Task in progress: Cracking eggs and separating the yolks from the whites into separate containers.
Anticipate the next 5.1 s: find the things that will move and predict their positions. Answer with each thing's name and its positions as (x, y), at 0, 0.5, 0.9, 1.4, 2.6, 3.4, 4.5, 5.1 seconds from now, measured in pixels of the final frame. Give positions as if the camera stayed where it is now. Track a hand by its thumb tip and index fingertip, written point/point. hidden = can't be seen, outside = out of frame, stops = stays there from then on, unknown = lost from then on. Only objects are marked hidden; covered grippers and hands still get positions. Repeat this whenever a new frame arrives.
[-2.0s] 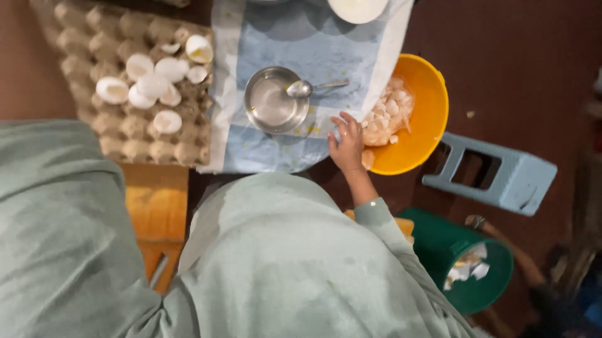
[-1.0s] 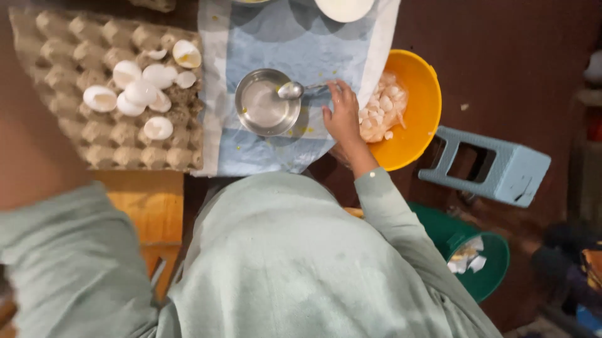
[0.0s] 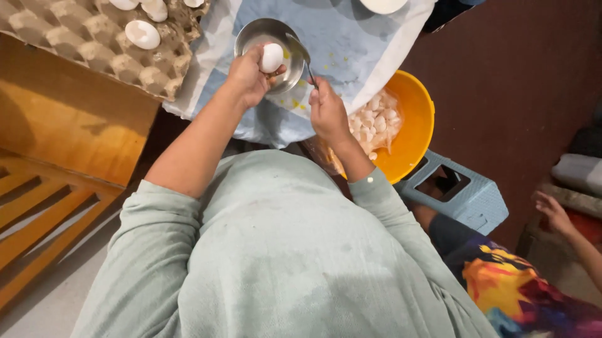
metal spoon: (306, 58) (286, 63) (280, 54) (322, 22) (308, 32) stops
left hand: (263, 46)/(272, 45) (267, 46)/(278, 41) (267, 39)/(276, 33) (265, 37)/(278, 43) (274, 47)/(281, 56) (271, 50)/(280, 58) (274, 46)/(285, 53) (274, 46)/(284, 51)
right hand: (316, 91)/(313, 79) (302, 96)/(297, 84) (301, 88)/(295, 75) (334, 49)/(334, 37) (273, 66)/(276, 47) (276, 66)/(280, 49) (278, 64)/(283, 41) (278, 64)/(281, 41)

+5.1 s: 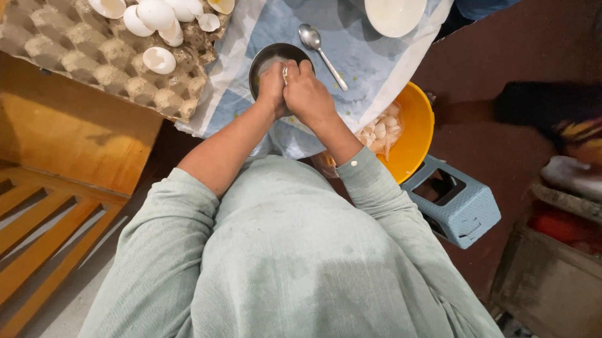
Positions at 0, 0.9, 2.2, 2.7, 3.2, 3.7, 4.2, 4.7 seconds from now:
white egg (main shell): (285, 75) (286, 75) (286, 78) (286, 77) (287, 79) (291, 79) (297, 74) (299, 72)
small eggshell cap: hidden (294, 74) (276, 43) (194, 14) stops
egg yolk: hidden (285, 74) (287, 78) (287, 77) (288, 79) (293, 80) (299, 75) (300, 73)
left hand: (286, 67)/(295, 71) (284, 58)/(291, 66) (283, 57)/(293, 66) (283, 62)/(295, 66) (285, 62)/(297, 66) (284, 61)/(290, 70) (285, 63)/(289, 72) (277, 54)/(293, 64)
right hand: (290, 86)/(294, 63) (295, 85)/(293, 62) (281, 55)/(268, 30) (260, 43)/(257, 7) (279, 97)/(284, 61) (284, 92)/(286, 67) (291, 86)/(296, 65) (293, 84)/(299, 62)

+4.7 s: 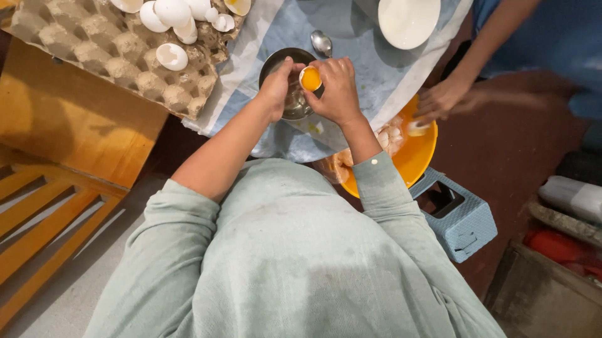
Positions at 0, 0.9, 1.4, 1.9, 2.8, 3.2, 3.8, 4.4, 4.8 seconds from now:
white egg (main shell): (310, 78) (315, 79) (309, 77) (310, 73) (307, 77) (308, 77) (309, 74) (315, 65) (309, 75)
egg yolk: (311, 79) (315, 79) (310, 76) (311, 73) (308, 77) (308, 76) (309, 74) (316, 65) (310, 75)
left hand: (290, 59)/(305, 70) (287, 56)/(298, 56) (289, 50)/(306, 61) (293, 45)/(312, 59) (290, 49)/(310, 61) (289, 49)/(310, 61) (288, 50)/(307, 61) (290, 39)/(310, 54) (290, 44)/(310, 58)
right hand: (304, 90)/(312, 68) (306, 91)/(315, 67) (303, 89)/(310, 64) (306, 88)/(308, 58) (305, 93)/(305, 62) (304, 90)/(306, 62) (305, 90)/(310, 60) (308, 80)/(315, 49) (307, 90)/(305, 57)

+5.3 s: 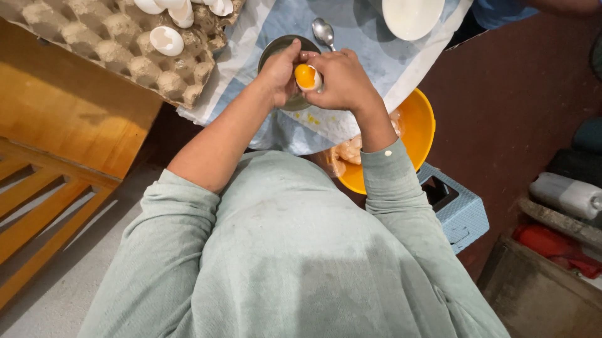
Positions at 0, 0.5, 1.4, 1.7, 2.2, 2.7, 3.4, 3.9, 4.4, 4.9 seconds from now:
white egg (main shell): (308, 78) (322, 72) (270, 41) (205, 32) (213, 37) stops
egg yolk: (305, 76) (297, 73) (301, 87) (301, 83) (302, 75) (314, 73) (306, 63) hidden hidden hidden
left hand: (298, 40)/(316, 55) (296, 44)/(309, 60) (305, 52)/(312, 62) (302, 49)/(311, 60) (300, 47)/(314, 62) (314, 42)/(328, 61) (301, 30)/(319, 45) unknown
right hand: (308, 93)/(313, 79) (319, 92)/(315, 61) (270, 61)/(261, 21) (223, 47)/(193, 8) (343, 40)/(348, 26) (335, 58)/(323, 63) (339, 62)/(319, 62) (342, 82)/(328, 76) (328, 88)/(329, 76) (385, 95)/(365, 82)

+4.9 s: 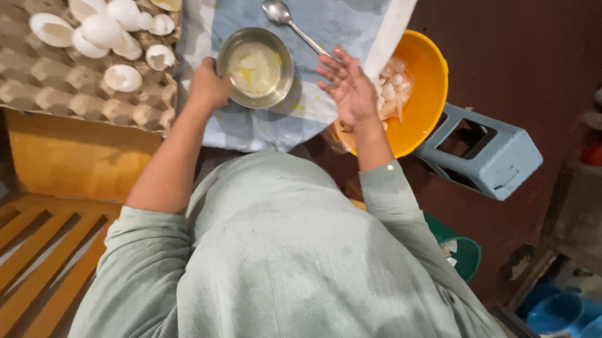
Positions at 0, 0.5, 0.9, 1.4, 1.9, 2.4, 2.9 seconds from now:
metal spoon: (293, 27) (293, 27) (293, 27) (293, 27) (302, 30) (297, 27) (305, 44)
small steel bowl: (255, 68) (314, 72) (372, 80) (326, 84) (249, 96) (229, 66) (250, 57)
left hand: (226, 78)/(220, 69) (274, 75)/(277, 56) (342, 71)/(342, 55) (297, 86)/(295, 72) (216, 105)/(218, 91) (194, 80)/(195, 63) (214, 67)/(212, 50)
right hand: (356, 60)/(333, 51) (358, 91)/(349, 77) (393, 91)/(392, 75) (389, 94)/(387, 80) (321, 47)/(325, 35) (316, 41)/(319, 35) (315, 33)/(314, 33)

